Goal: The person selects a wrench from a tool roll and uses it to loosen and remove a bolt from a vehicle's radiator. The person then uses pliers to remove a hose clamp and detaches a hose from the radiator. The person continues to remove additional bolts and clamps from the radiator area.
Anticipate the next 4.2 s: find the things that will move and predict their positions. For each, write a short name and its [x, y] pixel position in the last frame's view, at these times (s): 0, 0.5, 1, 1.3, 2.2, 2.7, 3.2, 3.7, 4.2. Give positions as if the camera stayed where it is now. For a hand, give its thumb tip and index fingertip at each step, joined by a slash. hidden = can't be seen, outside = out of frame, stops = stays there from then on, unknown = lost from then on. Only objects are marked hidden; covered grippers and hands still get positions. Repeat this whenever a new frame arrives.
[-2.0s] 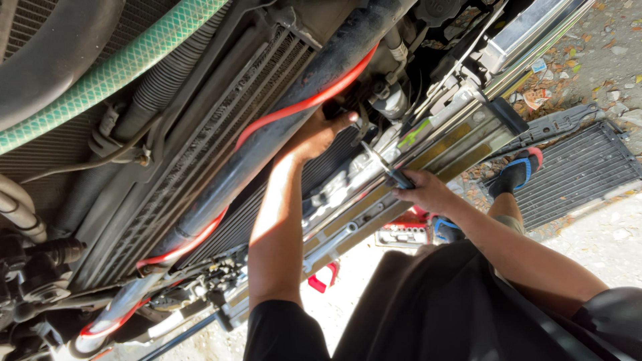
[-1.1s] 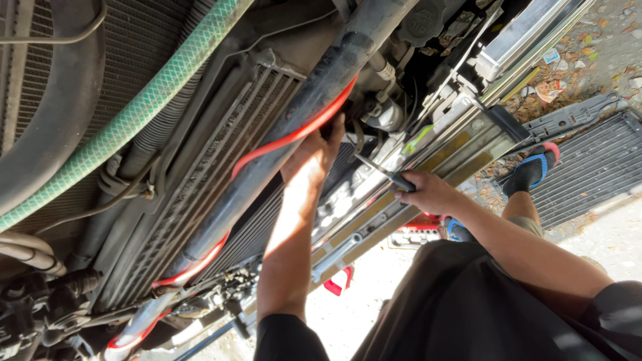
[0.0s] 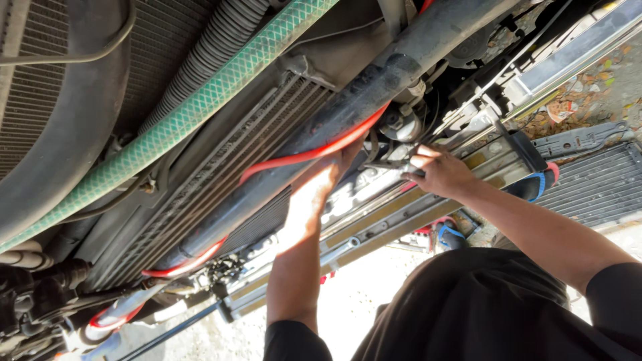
blue-handled pliers: [398, 166] [397, 162] [395, 162] [394, 161] [390, 164] [388, 161] [449, 173] [462, 161] [442, 176]
black finned condenser radiator: [263, 221] [257, 218] [252, 216] [245, 215] [239, 215] [240, 215] [283, 188] [283, 188] [300, 160]
left hand: [352, 142]/[344, 115] [364, 134]/[340, 112] [361, 134]/[342, 100] [359, 138]/[339, 106] [353, 144]/[327, 111] [347, 145]/[321, 112] [366, 172]/[365, 170] [396, 173]/[396, 170] [367, 117]/[381, 101]
right hand: [403, 177]/[410, 164] [412, 169]/[414, 157] [410, 166]/[413, 159] [409, 166]/[414, 162] [405, 171]/[410, 164] [406, 168]/[407, 159] [454, 181]/[458, 160] [474, 176]/[468, 150] [390, 86]/[375, 57]

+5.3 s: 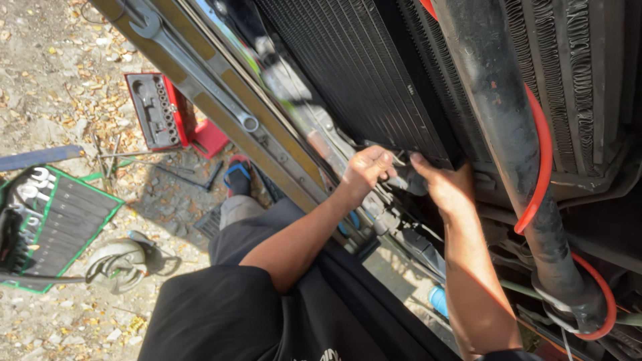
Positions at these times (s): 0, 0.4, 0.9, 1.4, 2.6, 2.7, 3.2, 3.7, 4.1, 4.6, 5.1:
black finned condenser radiator: [346, 60] [345, 66] [346, 69] [346, 69] [358, 57] [360, 57] [361, 55] [360, 54] [357, 67] [360, 44] [360, 36]
left hand: [388, 155]/[392, 164] [386, 156]/[394, 165] [387, 158]/[391, 167] [389, 161]/[390, 165] [398, 148]/[403, 154] [400, 147]/[403, 154] [403, 145]/[407, 152] [394, 145]/[403, 156] [394, 147]/[394, 161] [396, 134]/[409, 144] [388, 122]/[371, 106]
right hand: [415, 157]/[429, 142] [416, 165]/[433, 142] [418, 169]/[435, 146] [416, 167]/[428, 150] [424, 155]/[440, 141] [425, 155]/[443, 138] [426, 154]/[439, 140] [424, 158]/[433, 147] [422, 164]/[431, 154] [426, 151]/[438, 136] [417, 144]/[425, 135]

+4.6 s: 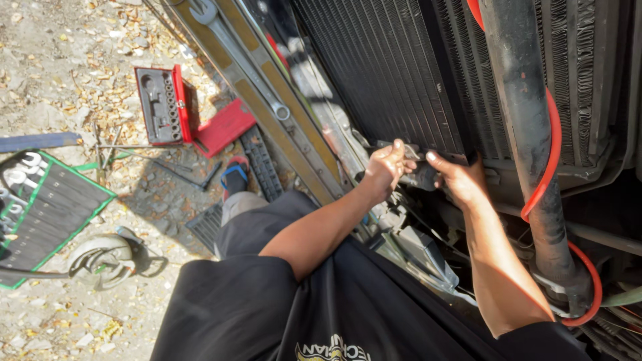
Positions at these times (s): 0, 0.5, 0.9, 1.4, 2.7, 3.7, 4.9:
black finned condenser radiator: [376, 55] [377, 52] [379, 69] [363, 62] [354, 44] [347, 52] [331, 39]
left hand: [401, 140]/[411, 150] [397, 126]/[382, 111] [372, 96]/[351, 90] [366, 96]/[343, 91] [369, 100]/[350, 99] [363, 106]/[347, 104] [391, 154]/[386, 161]
right hand: [430, 154]/[440, 142] [423, 147]/[429, 140] [417, 155]/[421, 152] [416, 165]/[420, 166] [418, 164]/[426, 151] [404, 171]/[430, 169] [402, 168]/[418, 159]

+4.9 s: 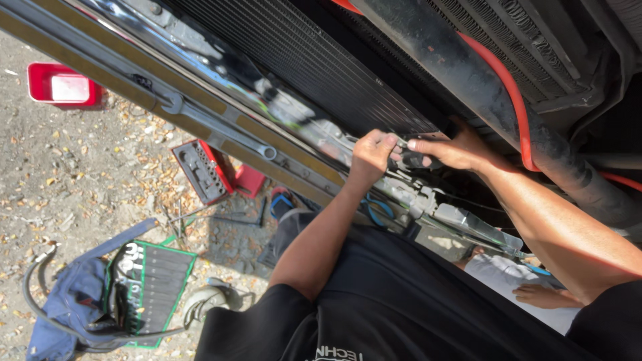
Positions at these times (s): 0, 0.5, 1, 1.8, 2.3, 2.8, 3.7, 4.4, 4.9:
black finned condenser radiator: [296, 52] [293, 49] [279, 37] [274, 31] [272, 41] [287, 32] hidden hidden hidden
left hand: [396, 134]/[395, 142] [398, 124]/[394, 133] [397, 116]/[426, 92] [376, 134]/[414, 107] [368, 136]/[377, 105] [414, 128]/[401, 113] [408, 110]/[400, 94] [397, 131]/[391, 116] [400, 123]/[398, 108]
right hand: [414, 143]/[430, 124] [413, 141]/[436, 121] [396, 134]/[408, 134] [366, 176]/[362, 173] [341, 146]/[333, 145] [337, 140]/[326, 140] [336, 142]/[323, 144] [340, 139]/[328, 144] [354, 153]/[339, 154]

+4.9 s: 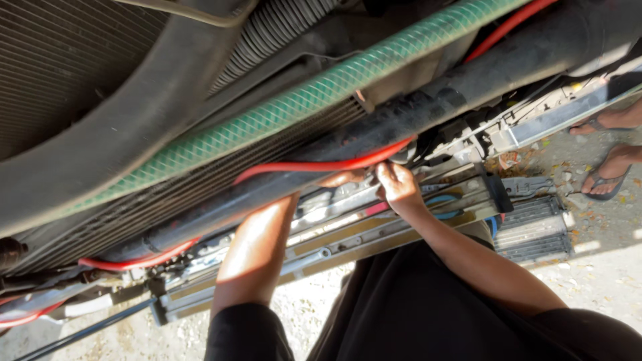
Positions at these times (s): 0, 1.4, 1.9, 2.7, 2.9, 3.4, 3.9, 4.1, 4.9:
black finned condenser radiator: hidden hidden hidden [205, 233] [206, 233] [245, 207] [256, 203] [255, 198] [272, 186]
right hand: [381, 164]/[375, 174] [372, 168]/[365, 160] [361, 169]/[360, 159] [364, 153]/[358, 153] [368, 149]/[358, 153] [369, 138]/[364, 157] [375, 133]/[373, 141] [375, 128]/[377, 136] [370, 120]/[359, 131]

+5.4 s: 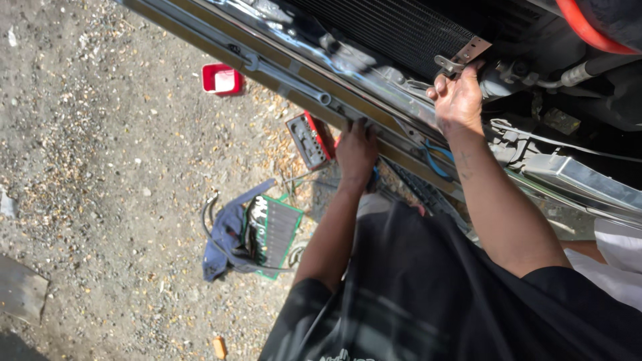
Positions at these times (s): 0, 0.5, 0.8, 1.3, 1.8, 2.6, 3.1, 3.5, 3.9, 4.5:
black finned condenser radiator: [356, 18] [339, 3] outside outside outside [347, 5] outside outside outside outside
small metal wrench: hidden [416, 82] [445, 68] [450, 74] [452, 70] [431, 80] [419, 85] [449, 77] [448, 82] [449, 75]
left hand: [376, 128]/[369, 122] [409, 94]/[410, 90] [450, 72]/[449, 69] [450, 76]/[450, 75] [449, 77]/[444, 74] [387, 123]/[382, 123] [423, 99]/[420, 93] [449, 89]/[453, 77] [445, 90]/[449, 80] [454, 80]/[451, 81]
right hand: [485, 46]/[453, 50] [485, 38]/[454, 40] [485, 43]/[455, 39] [485, 47]/[456, 48] [482, 51]/[455, 48] [484, 40]/[453, 45] [482, 40]/[452, 46] [476, 49]/[456, 52] [476, 56]/[452, 58] [479, 53]/[446, 64]

